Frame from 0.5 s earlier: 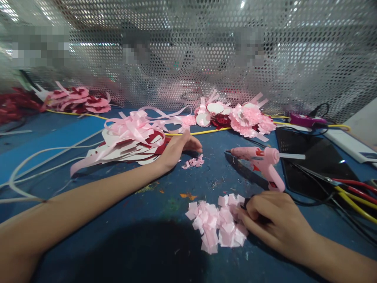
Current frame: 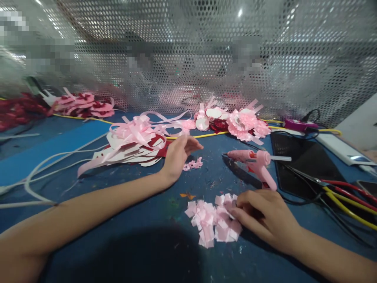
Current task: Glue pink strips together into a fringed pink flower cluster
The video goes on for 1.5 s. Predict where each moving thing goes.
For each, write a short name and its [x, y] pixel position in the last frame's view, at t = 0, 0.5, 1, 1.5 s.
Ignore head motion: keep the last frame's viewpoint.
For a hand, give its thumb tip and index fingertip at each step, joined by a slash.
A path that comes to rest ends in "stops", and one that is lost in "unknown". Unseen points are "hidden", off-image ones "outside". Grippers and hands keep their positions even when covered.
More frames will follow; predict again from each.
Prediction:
small pink ribbon strip: [229, 207] [229, 201] [233, 212] [237, 213]
left hand: [188, 135]/[198, 145] [231, 205]/[240, 193] [235, 221]/[234, 214] [236, 225]/[235, 215]
right hand: [232, 210]/[238, 212] [239, 202]/[234, 200] [234, 208]/[233, 204] [236, 209]/[238, 202]

